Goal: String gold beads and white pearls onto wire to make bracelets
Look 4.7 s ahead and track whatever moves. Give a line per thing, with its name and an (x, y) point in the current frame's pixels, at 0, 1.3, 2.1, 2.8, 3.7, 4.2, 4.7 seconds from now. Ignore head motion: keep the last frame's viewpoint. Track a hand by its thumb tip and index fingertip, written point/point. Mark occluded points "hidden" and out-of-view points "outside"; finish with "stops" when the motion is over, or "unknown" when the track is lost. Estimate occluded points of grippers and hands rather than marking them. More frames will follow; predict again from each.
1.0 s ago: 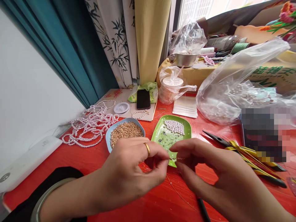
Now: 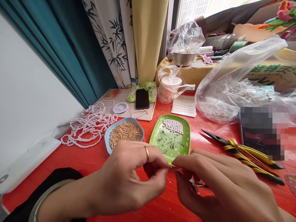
thin wire with gold beads and clasp: (170, 166) (175, 171) (174, 165) (175, 171) (186, 184) (180, 174) (187, 193)
black-handled pliers: (198, 184) (198, 184) (198, 184) (198, 184) hidden hidden (223, 193)
left hand: (164, 167)/(170, 174) (169, 173)/(173, 172) (173, 165)/(170, 166) (172, 173)/(172, 173) (174, 181)/(184, 189) (171, 174)/(176, 182) (178, 189)/(184, 200)
right hand: (186, 168)/(177, 176) (184, 166)/(183, 186) (185, 160)/(181, 176) (206, 193)/(208, 173) unknown

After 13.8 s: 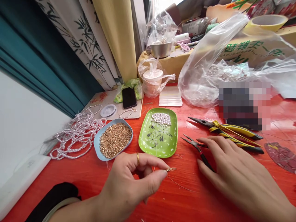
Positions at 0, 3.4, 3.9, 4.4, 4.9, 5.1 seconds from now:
thin wire with gold beads and clasp: (171, 170) (187, 198) (178, 204) hidden hidden hidden
black-handled pliers: (199, 150) (223, 206) stops
left hand: (161, 169)/(171, 173) (173, 198)/(179, 206) outside unknown
right hand: (201, 158)/(200, 145) (190, 175)/(183, 189) (175, 187)/(169, 187) (174, 141)/(172, 139) (165, 162)/(163, 161) (162, 184)/(156, 186)

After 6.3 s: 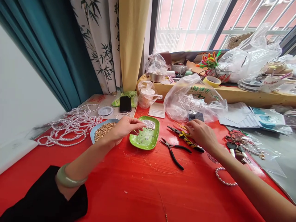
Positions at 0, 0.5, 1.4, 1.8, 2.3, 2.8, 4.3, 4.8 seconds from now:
thin wire with gold beads and clasp: (166, 215) (163, 218) (160, 207) (159, 211) (159, 212) (160, 217) (162, 221) (159, 217)
yellow and black pliers: (185, 137) (181, 135) (163, 138) (159, 139) (159, 139) (161, 137) (160, 140) (162, 138)
left hand: (148, 126)/(146, 128) (146, 124)/(145, 125) (145, 122)/(147, 124) (154, 132)/(154, 134) (153, 133)/(153, 135) (152, 134)/(152, 134) (154, 138)/(152, 138) (155, 135)/(157, 135)
right hand: (185, 129)/(186, 125) (181, 140)/(182, 137) (163, 144)/(159, 146) (160, 145)/(154, 143) (157, 143)/(157, 146) (158, 141)/(158, 144) (155, 142)/(162, 147) (163, 148)/(161, 146)

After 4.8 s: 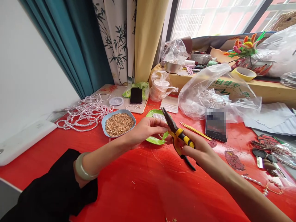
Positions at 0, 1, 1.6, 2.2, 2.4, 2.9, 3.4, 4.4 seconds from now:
thin wire with gold beads and clasp: (172, 220) (174, 216) (175, 217) (176, 219) (173, 214) (172, 214) hidden hidden
yellow and black pliers: (179, 136) (197, 126) (192, 129) (208, 140) stops
left hand: (170, 131)/(172, 131) (179, 137)/(175, 139) (174, 132)/(169, 131) (169, 126)/(165, 126) (166, 125)/(163, 125) (162, 124)/(159, 125) (151, 117)/(152, 121) (168, 120)/(168, 117)
right hand: (179, 146)/(175, 143) (196, 135)/(194, 135) (181, 127)/(181, 130) (166, 129)/(165, 130) (164, 127)/(163, 129) (164, 132)/(163, 134) (169, 122)/(169, 127) (174, 127)/(177, 134)

